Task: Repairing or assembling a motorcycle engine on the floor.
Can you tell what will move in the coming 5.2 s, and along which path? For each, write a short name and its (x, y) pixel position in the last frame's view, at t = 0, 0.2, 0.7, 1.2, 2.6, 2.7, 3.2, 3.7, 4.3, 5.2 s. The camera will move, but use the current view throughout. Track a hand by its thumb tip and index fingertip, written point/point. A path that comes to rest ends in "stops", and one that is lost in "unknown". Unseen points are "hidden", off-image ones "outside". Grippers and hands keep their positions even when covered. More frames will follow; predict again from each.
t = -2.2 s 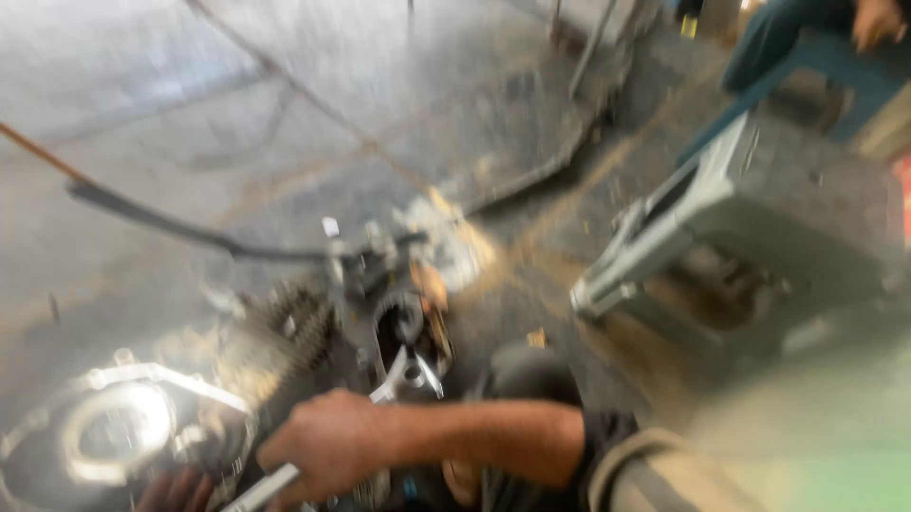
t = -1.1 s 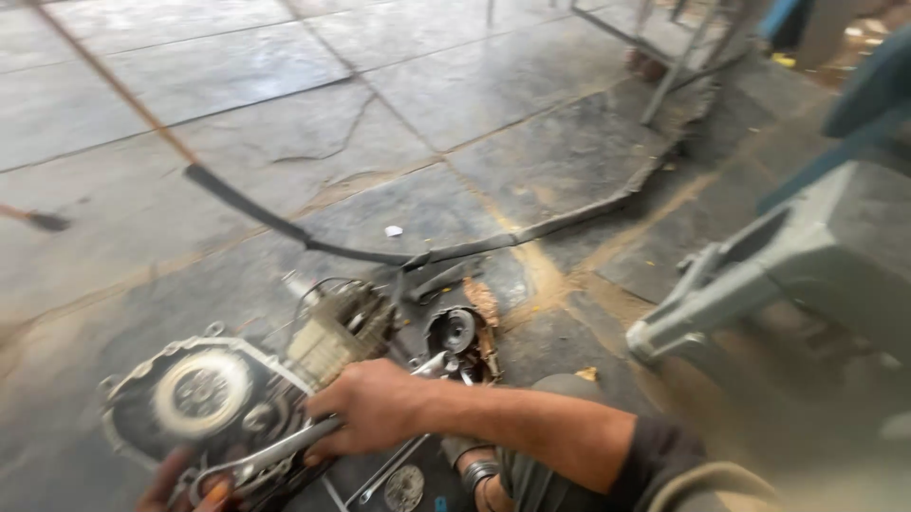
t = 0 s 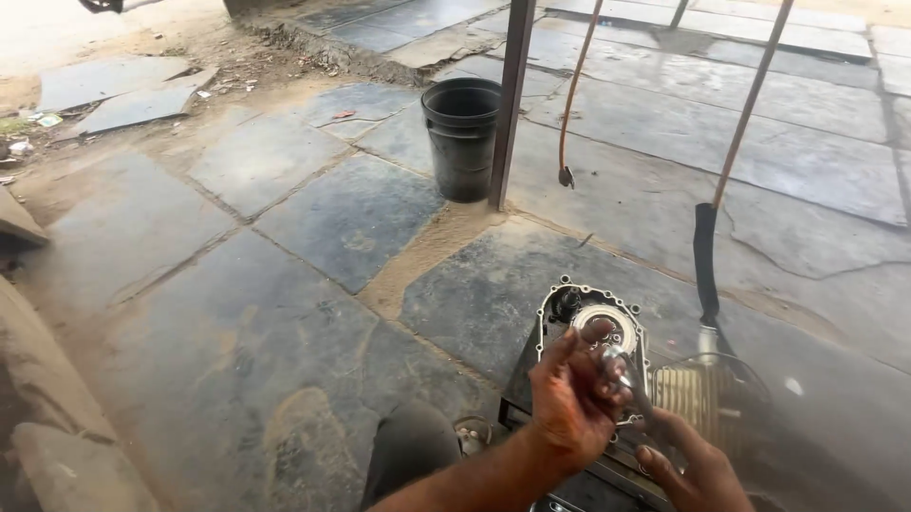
large silver double-ended ring spanner: (643, 410) (649, 417) (821, 441) (796, 400) outside outside (865, 417) (861, 418) (842, 381) (779, 400)
left hand: (579, 324)/(607, 331) (591, 324)/(618, 330) (616, 316)/(600, 288) (627, 372)/(614, 299) (624, 367)/(627, 320) (626, 365)/(627, 318) (625, 358)/(624, 310) (625, 360)/(611, 305) (619, 355)/(601, 305) (615, 347)/(598, 297)
right hand: (642, 448)/(640, 410) (663, 433)/(650, 449) (776, 406)/(798, 438) (791, 380)/(771, 396) outside outside (889, 399)/(886, 370) (885, 401)/(877, 374) (824, 382)/(833, 359) (772, 400)/(756, 406)

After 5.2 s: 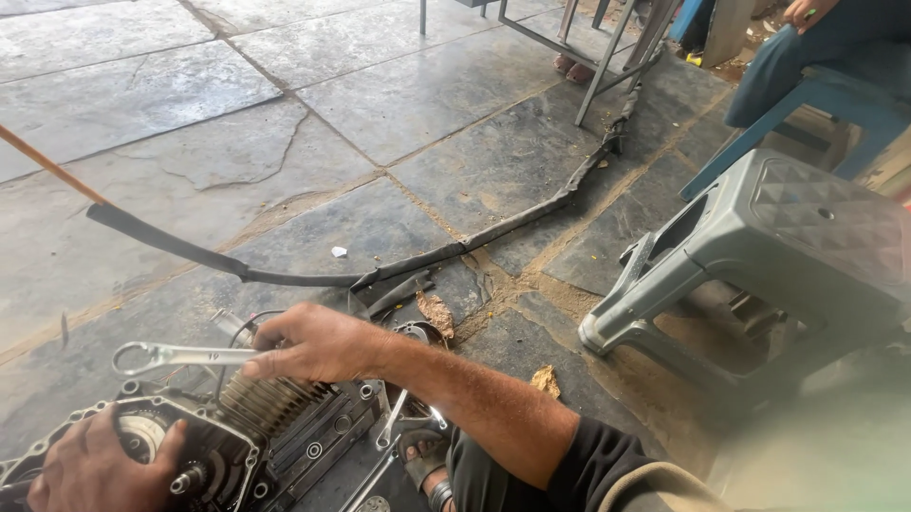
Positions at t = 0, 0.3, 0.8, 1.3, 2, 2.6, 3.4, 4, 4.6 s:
large silver double-ended ring spanner: (263, 358) (269, 340) (321, 290) (264, 374) (304, 332) (262, 312) (268, 350) (260, 353) (230, 438)
left hand: (177, 429)/(99, 417) (168, 430)/(92, 427) (196, 421)/(140, 389) (191, 410)/(145, 388) (186, 409)/(127, 389) (166, 392)/(89, 391) (188, 424)/(155, 397) (181, 413)/(143, 401) (164, 414)/(129, 413)
right hand: (250, 373)/(266, 373) (254, 351)/(260, 356) (315, 260)/(281, 270) (239, 354)/(213, 376) (290, 304)/(263, 303) (275, 300)/(220, 289) (255, 333)/(221, 331) (251, 341)/(218, 341) (204, 462)/(154, 445)

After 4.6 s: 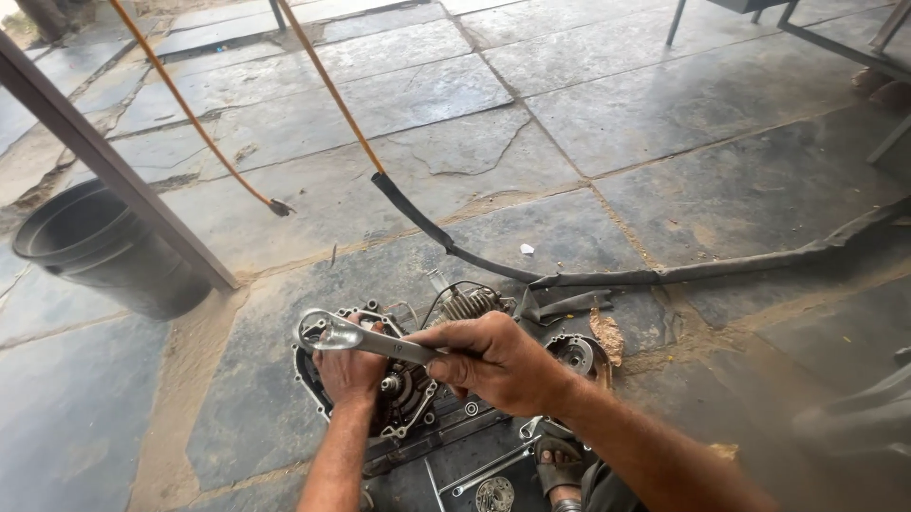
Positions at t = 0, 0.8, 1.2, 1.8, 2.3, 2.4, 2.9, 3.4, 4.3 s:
large silver double-ended ring spanner: (448, 361) (505, 259) (432, 315) (468, 310) (494, 301) (509, 294) (504, 330) (527, 323) (437, 333)
left hand: (382, 328)/(362, 319) (397, 341)/(381, 312) (384, 333)/(366, 316) (380, 341)/(360, 321) (382, 350)/(363, 319) (381, 348)/(362, 319) (372, 334)/(359, 305) (363, 363)/(359, 338) (343, 345)/(336, 354)
right hand: (430, 371)/(401, 344) (478, 278)/(466, 253) (433, 336)/(425, 319) (455, 311)/(443, 300) (480, 302)/(475, 284) (493, 300)/(491, 280) (484, 331)/(492, 333) (498, 328)/(505, 320) (431, 333)/(432, 334)

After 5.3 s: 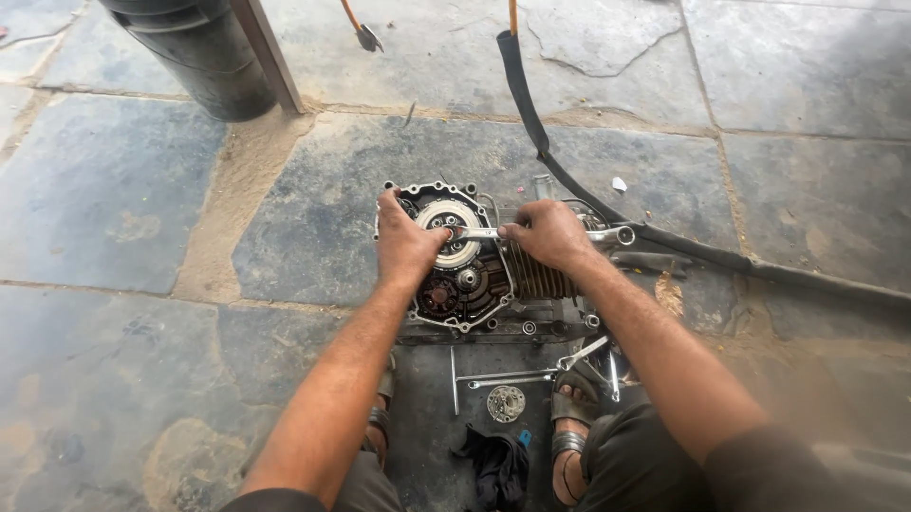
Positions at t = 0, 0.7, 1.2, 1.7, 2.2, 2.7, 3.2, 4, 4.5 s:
large silver double-ended ring spanner: (538, 233) (533, 233) (527, 246) (533, 254) (535, 254) (536, 269) (541, 263) (532, 255) (524, 256)
left hand: (449, 234)/(396, 194) (462, 246)/(405, 175) (452, 247)/(439, 195) (441, 298)/(473, 210) (441, 226)/(453, 201) (471, 277)/(466, 230) (477, 278)/(469, 226) (474, 266)/(463, 211) (476, 282)/(456, 209)
right hand: (504, 233)/(520, 237) (498, 234)/(518, 243) (522, 253)/(533, 254) (521, 264)/(552, 267) (544, 267)/(576, 272) (541, 269)/(563, 272) (546, 274)/(579, 277) (531, 267)/(569, 280) (529, 262)/(561, 267)

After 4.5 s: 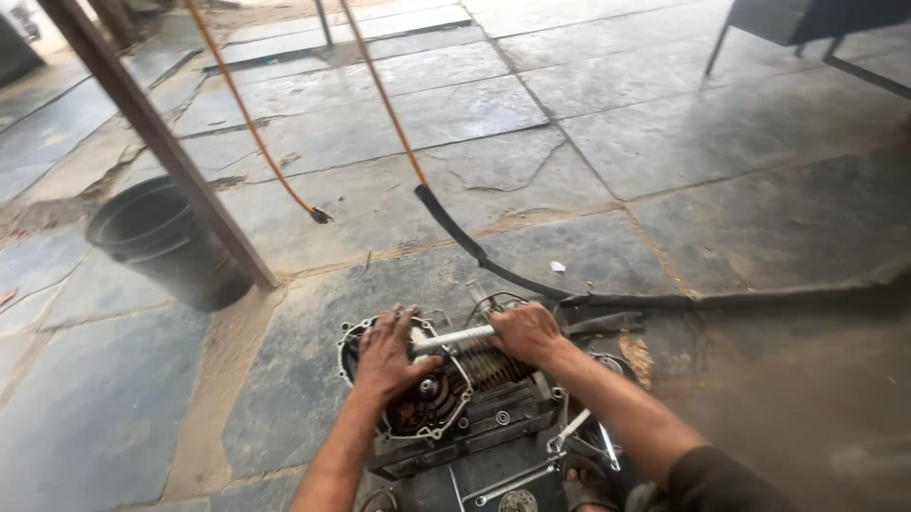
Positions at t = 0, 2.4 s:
left hand: (439, 365)/(408, 310) (481, 345)/(480, 305)
right hand: (482, 336)/(510, 334) (429, 392)/(423, 383)

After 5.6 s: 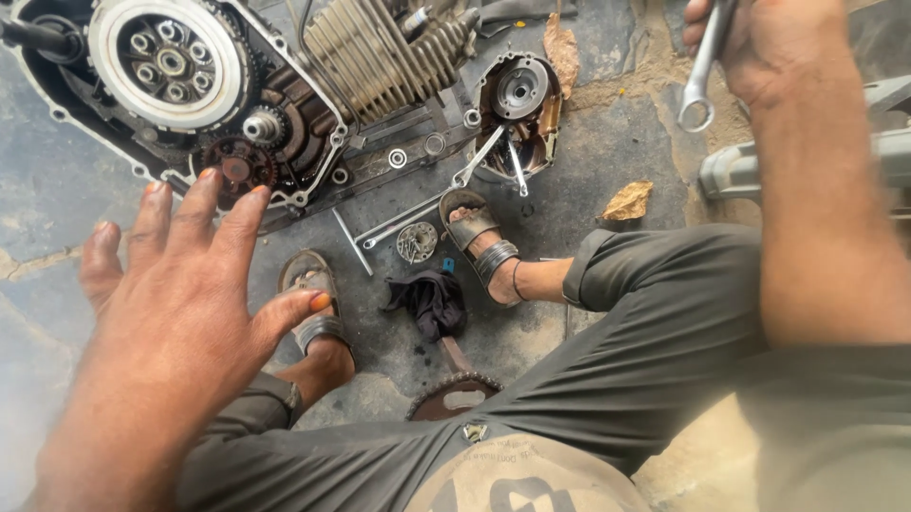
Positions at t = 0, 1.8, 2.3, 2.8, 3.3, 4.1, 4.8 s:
large silver double-ended ring spanner: (716, 21) (524, 145) stops
left hand: (320, 295)/(251, 192) (221, 258)/(156, 167) (132, 198)/(13, 177) (31, 111)/outside (2, 129)/outside outside (197, 194)/(152, 169)
right hand: outside (487, 97)/(481, 95) (467, 256)/(463, 252) (443, 156)/(425, 110) (445, 155)/(428, 118) (512, 170)/(499, 139) (504, 48)/(496, 16)

